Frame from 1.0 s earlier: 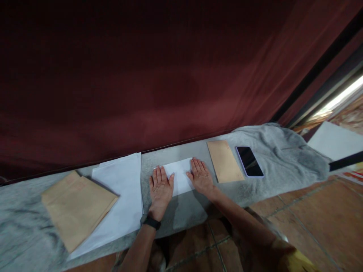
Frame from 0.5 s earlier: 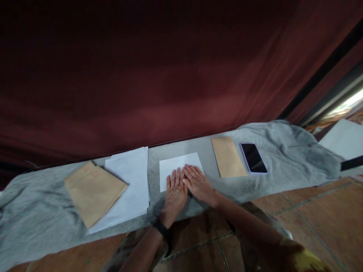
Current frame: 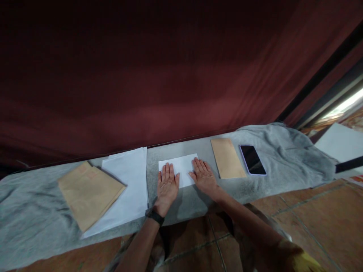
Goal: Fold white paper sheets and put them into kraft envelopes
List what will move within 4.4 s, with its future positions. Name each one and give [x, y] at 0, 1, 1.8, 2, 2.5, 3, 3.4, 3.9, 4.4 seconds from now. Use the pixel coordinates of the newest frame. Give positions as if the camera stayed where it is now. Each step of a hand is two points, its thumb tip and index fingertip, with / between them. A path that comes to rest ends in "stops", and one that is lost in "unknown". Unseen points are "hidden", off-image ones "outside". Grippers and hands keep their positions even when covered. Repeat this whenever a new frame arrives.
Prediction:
folded white paper sheet: [180, 172] [180, 171] [180, 172] [180, 172] [179, 173] [164, 151] [189, 172] [190, 177] [190, 177]
left hand: [177, 176]/[171, 166] [174, 169]/[168, 161] [176, 170]/[171, 161] [172, 170]/[166, 162] [162, 169]/[159, 165] [157, 164]/[158, 162] [183, 190]/[190, 187] [187, 182]/[190, 176] [184, 173]/[177, 163]
right hand: [191, 173]/[193, 161] [194, 169]/[196, 158] [187, 167]/[188, 158] [191, 166]/[194, 156] [188, 176]/[188, 163] [198, 159]/[199, 151] [200, 160]/[198, 154] [188, 176]/[185, 166] [197, 167]/[198, 157]

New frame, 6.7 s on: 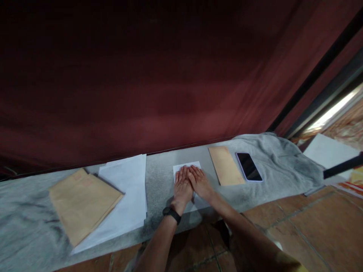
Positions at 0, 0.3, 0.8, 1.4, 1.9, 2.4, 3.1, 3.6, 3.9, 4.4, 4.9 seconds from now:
left hand: [189, 181]/[190, 169] [183, 177]/[180, 167] [177, 180]/[172, 170] [187, 192]/[183, 178] [181, 190]/[175, 178] [193, 180]/[194, 171] [195, 183]/[197, 172] [199, 211]/[200, 191] [183, 200]/[182, 186] [181, 192]/[178, 190] [178, 188]/[175, 187]
right hand: [189, 176]/[187, 169] [190, 174]/[190, 165] [197, 175]/[199, 165] [195, 190]/[195, 176] [200, 189]/[201, 176] [192, 200]/[190, 188] [192, 201]/[188, 204] [200, 181]/[195, 173] [207, 183]/[197, 176] [210, 187]/[197, 181] [208, 187]/[196, 178]

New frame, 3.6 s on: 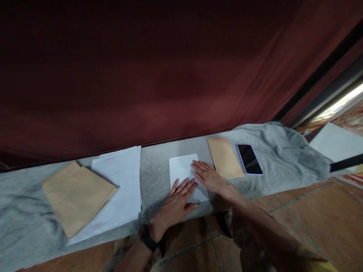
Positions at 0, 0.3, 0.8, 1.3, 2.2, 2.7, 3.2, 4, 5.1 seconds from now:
folded white paper sheet: [187, 178] [187, 179] [187, 182] [185, 178] [185, 173] stops
left hand: [195, 205]/[196, 186] [178, 194]/[177, 180] [176, 186]/[174, 184] [173, 183]/[170, 182] [174, 184]/[174, 184] [174, 178]/[172, 184] [176, 178]/[172, 184] [186, 185]/[186, 170] [187, 178]/[186, 164]
right hand: [197, 174]/[191, 166] [204, 176]/[194, 169] [207, 181]/[194, 175] [205, 181]/[193, 172] [202, 177]/[196, 176] [199, 173]/[199, 172] [200, 173]/[199, 171] [184, 187]/[185, 171] [185, 176]/[184, 164]

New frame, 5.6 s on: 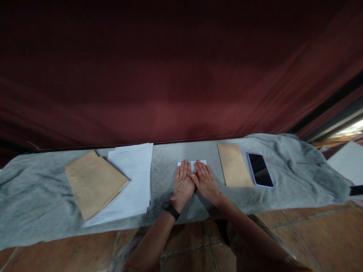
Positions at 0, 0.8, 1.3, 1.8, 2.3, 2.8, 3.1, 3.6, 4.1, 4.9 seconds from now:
folded white paper sheet: [192, 172] [193, 172] [193, 171] [192, 172] [192, 173] [194, 172] [193, 172] [193, 172] [192, 172] [198, 166]
left hand: [190, 177]/[191, 164] [185, 174]/[178, 164] [192, 175]/[192, 164] [192, 175]/[182, 163] [198, 182]/[199, 169] [201, 186]/[199, 171] [193, 182]/[193, 169] [186, 178]/[181, 167] [180, 170]/[174, 164] [191, 175]/[182, 161]
right hand: [194, 176]/[195, 165] [201, 172]/[207, 161] [192, 173]/[191, 163] [198, 174]/[202, 161] [203, 173]/[206, 162] [207, 172]/[209, 161] [198, 179]/[196, 167] [200, 180]/[204, 166] [202, 177]/[204, 165] [205, 166]/[202, 163]

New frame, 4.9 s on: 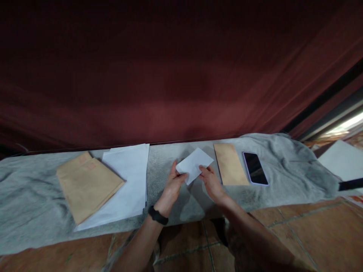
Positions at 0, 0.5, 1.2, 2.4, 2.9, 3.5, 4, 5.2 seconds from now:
folded white paper sheet: [194, 165] [190, 173] stops
left hand: [187, 175]/[178, 161] [175, 176]/[176, 159] [193, 188]/[195, 173] [197, 183]/[199, 168] [189, 176]/[185, 165] [181, 173]/[173, 163] [207, 182]/[208, 172] [185, 174]/[179, 163]
right hand: [202, 166]/[199, 162] [205, 174]/[204, 164] [189, 184]/[189, 171] [192, 177]/[192, 167] [194, 175]/[196, 163] [198, 176]/[202, 163] [186, 204]/[184, 190] [194, 180]/[192, 170]

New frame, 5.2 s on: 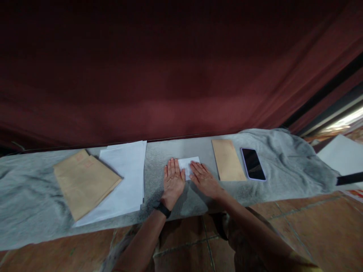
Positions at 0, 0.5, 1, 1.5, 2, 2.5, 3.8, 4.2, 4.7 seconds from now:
left hand: [182, 170]/[176, 160] [178, 173]/[173, 162] [175, 170]/[168, 160] [192, 176]/[191, 164] [199, 185]/[201, 171] [191, 181]/[192, 167] [183, 172]/[179, 160] [188, 175]/[189, 163] [186, 172]/[178, 161]
right hand: [192, 176]/[189, 166] [182, 177]/[179, 167] [194, 172]/[194, 160] [198, 170]/[198, 159] [189, 177]/[188, 164] [192, 177]/[189, 165] [197, 173]/[198, 160] [192, 174]/[189, 163] [194, 171]/[197, 159]

